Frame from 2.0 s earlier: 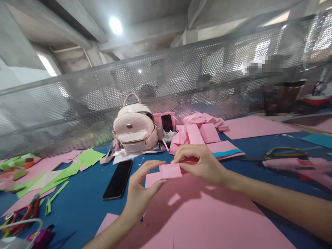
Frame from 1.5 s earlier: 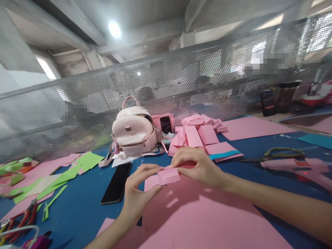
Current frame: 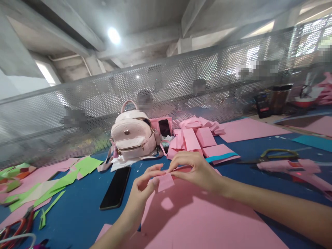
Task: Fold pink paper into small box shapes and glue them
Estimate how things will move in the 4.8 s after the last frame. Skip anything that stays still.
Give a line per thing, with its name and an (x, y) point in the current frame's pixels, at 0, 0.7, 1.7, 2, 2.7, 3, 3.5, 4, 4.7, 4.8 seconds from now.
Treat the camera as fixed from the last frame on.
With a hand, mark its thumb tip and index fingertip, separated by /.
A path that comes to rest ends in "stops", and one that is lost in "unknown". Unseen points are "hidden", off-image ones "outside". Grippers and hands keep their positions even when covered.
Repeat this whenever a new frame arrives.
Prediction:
folded pink paper: (165, 181) (164, 180) (163, 181) (164, 181) (167, 174) (165, 176) (163, 175) (162, 173) (160, 179) (157, 175)
left hand: (160, 176)/(165, 175) (159, 175)/(162, 173) (157, 173)/(161, 174) (158, 175)/(162, 174) (179, 226)/(185, 187) (182, 230)/(178, 181) (174, 216)/(182, 188) (171, 201)/(174, 183) (161, 181)/(156, 164) (154, 176)/(153, 166)
right hand: (170, 171)/(169, 175) (169, 171)/(167, 175) (169, 175)/(166, 177) (171, 173)/(169, 175) (178, 165)/(175, 166) (176, 167)/(174, 168) (174, 166)/(174, 170) (172, 166)/(174, 169) (170, 171)/(163, 169) (169, 178)/(160, 176)

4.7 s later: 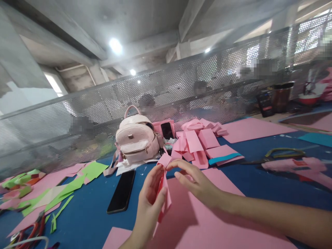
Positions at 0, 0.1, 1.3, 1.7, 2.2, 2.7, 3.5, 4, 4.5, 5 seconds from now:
left hand: (165, 182)/(160, 166) (159, 178)/(157, 168) (167, 183)/(169, 176) (169, 184)/(171, 177) (168, 185)/(170, 175) (170, 186)/(171, 180) (169, 184)/(172, 180) (163, 181)/(162, 187) (161, 178)/(164, 180) (161, 179)/(165, 184)
right hand: (173, 172)/(166, 171) (172, 180)/(163, 177) (173, 180)/(171, 176) (173, 181)/(172, 178) (173, 180)/(172, 177) (171, 184)/(172, 181) (171, 182)/(172, 179) (171, 184)/(165, 173) (171, 181)/(166, 172) (174, 177)/(173, 179)

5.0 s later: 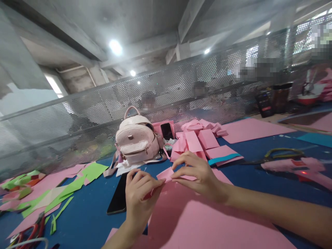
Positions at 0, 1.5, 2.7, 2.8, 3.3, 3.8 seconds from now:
left hand: (160, 180)/(165, 184) (161, 183)/(166, 192) (162, 184)/(165, 191) (162, 184)/(166, 191) (161, 182)/(165, 190) (156, 176)/(163, 176)
right hand: (174, 177)/(173, 179) (174, 178)/(174, 184) (175, 172)/(175, 176) (175, 171)/(174, 176) (173, 178)/(168, 169) (177, 177)/(169, 177)

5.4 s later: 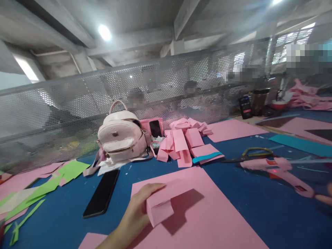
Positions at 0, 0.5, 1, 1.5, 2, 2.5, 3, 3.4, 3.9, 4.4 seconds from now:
folded pink paper: (167, 199) (169, 200) (168, 203) (169, 203) (169, 203) (169, 205) stops
pink hot glue gun: (273, 167) (251, 164) (198, 183) (198, 183) (190, 193) (183, 202) (181, 206) (181, 211) (182, 215) (183, 215)
left hand: (166, 212)/(165, 187) (166, 210)/(167, 187) (165, 210)/(168, 188) (165, 212)/(168, 190) (159, 205)/(165, 188) (158, 203)/(166, 190) (156, 204)/(166, 191) stops

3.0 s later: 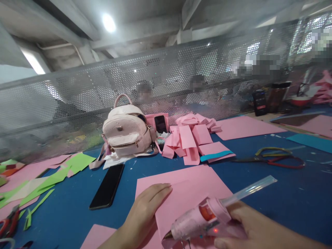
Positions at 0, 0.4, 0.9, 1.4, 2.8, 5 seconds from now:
pink hot glue gun: (203, 219) (201, 224) (202, 228) (205, 228) (212, 225) (229, 218)
right hand: (209, 237)/(198, 218) (207, 240)/(198, 214) (209, 241)/(197, 219) (212, 243)/(203, 226) (215, 236)/(208, 219) (232, 224)/(221, 213)

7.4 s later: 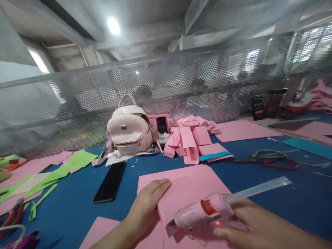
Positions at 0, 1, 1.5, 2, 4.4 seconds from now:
folded pink paper: (177, 199) (177, 199) (177, 200) (177, 200) (173, 194)
right hand: (210, 228)/(196, 222) (207, 233)/(189, 228) unknown

